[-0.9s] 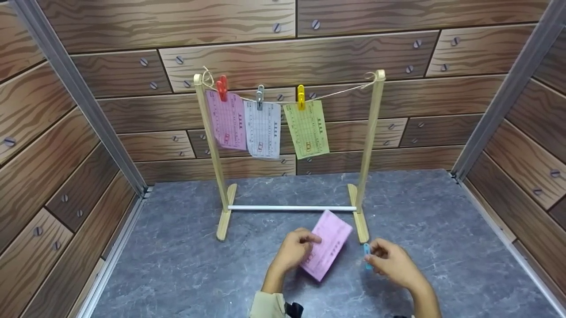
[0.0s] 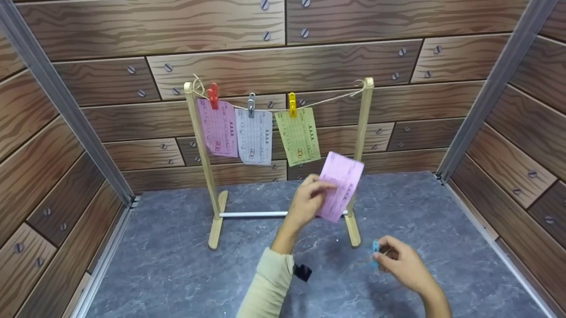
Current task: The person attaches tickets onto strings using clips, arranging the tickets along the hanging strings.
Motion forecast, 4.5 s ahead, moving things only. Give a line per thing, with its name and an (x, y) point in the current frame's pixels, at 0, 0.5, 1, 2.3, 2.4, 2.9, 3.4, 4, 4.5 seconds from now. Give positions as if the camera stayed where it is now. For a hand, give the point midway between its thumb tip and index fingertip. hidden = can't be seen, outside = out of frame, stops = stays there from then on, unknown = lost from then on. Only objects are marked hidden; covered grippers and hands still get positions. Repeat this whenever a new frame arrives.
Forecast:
pink paper ticket: (339, 186) (334, 139) (336, 133) (339, 125) (338, 125) (338, 126) (337, 128) stops
blue plastic clip: (375, 254) (386, 229) (396, 218) (357, 93) (350, 88) (339, 87) (338, 94) stops
left hand: (336, 194) (330, 154) (335, 146) (339, 141) (338, 141) (337, 141) (336, 142) (338, 142) (339, 146)
right hand: (379, 254) (388, 233) (399, 221) (363, 94) (358, 91) (348, 83) (344, 91) stops

